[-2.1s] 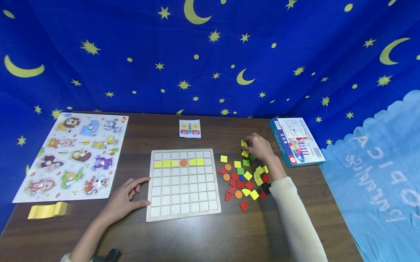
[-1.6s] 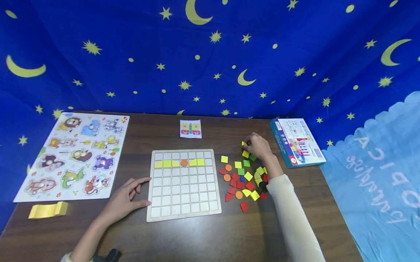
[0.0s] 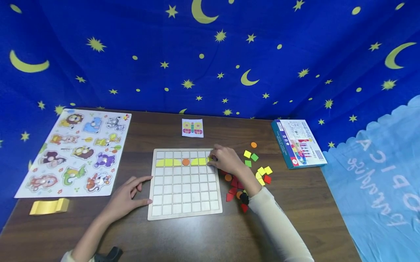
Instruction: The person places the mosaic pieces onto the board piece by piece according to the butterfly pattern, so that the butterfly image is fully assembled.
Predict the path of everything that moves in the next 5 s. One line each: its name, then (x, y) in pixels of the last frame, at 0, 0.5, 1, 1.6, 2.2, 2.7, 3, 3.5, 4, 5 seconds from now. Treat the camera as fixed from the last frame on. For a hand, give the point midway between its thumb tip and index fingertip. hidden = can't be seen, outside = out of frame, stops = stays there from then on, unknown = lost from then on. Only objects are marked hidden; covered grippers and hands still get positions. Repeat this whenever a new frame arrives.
yellow square tile: (247, 154) (247, 154) (247, 153) (247, 153) (219, 157) (180, 170) (167, 171) (158, 170) stops
right hand: (207, 162) (208, 162) (237, 152) (246, 156) (217, 159) (180, 171) (166, 172) (160, 171) (158, 172) (243, 143)

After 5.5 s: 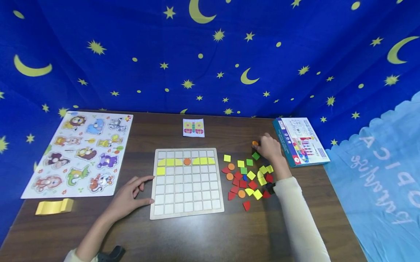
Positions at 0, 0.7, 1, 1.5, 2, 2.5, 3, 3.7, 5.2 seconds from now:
orange round tile: (255, 144) (247, 147) (228, 148) (193, 159) (171, 170) stops
yellow square tile: (227, 158) (227, 158) (227, 158) (227, 158) (227, 158) (227, 158) (227, 158) (227, 158) (191, 165)
right hand: (255, 145) (247, 148) (227, 150) (191, 160) (169, 171) (165, 171) (172, 169) (224, 157) (188, 167)

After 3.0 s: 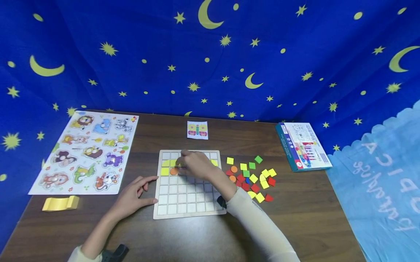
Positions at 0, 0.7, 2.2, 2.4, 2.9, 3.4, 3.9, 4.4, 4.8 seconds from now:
yellow square tile: (230, 161) (230, 160) (195, 166) (186, 169) (181, 170) stops
right hand: (176, 169) (227, 160) (192, 168) (185, 171) (179, 172) (180, 171) (206, 166) (241, 170) (245, 174)

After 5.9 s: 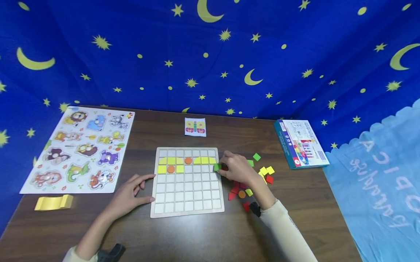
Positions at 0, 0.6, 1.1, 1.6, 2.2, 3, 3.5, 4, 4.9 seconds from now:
green square tile: (217, 167) (192, 167) stops
yellow square tile: (242, 164) (242, 164) (242, 164) (242, 164) (241, 163) (240, 164) (221, 165) (199, 166) (197, 168)
right hand: (217, 168) (191, 168) (187, 170) (199, 168) (234, 164) (239, 166) (220, 167) (199, 169) (198, 169)

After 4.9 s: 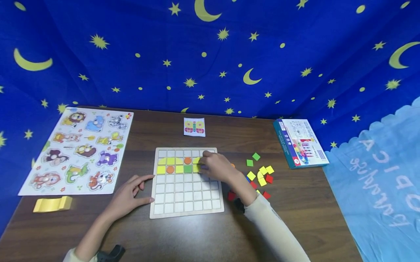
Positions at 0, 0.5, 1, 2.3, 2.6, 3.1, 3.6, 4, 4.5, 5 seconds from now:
orange round tile: hidden hidden (230, 176) (222, 173) (211, 169) (204, 167) stops
right hand: (197, 169) (217, 170) (228, 178) (220, 174) (209, 171) (203, 169) (217, 168) (241, 170) (250, 176) (249, 176)

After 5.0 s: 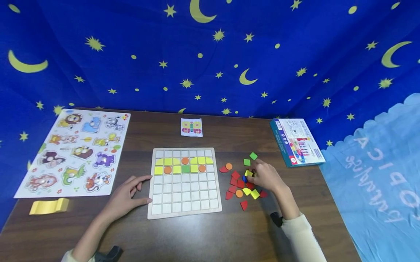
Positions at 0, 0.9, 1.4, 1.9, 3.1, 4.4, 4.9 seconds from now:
yellow square tile: (248, 173) (214, 168) (210, 167) stops
right hand: (246, 175) (212, 169) (208, 169) (212, 169) (248, 189) stops

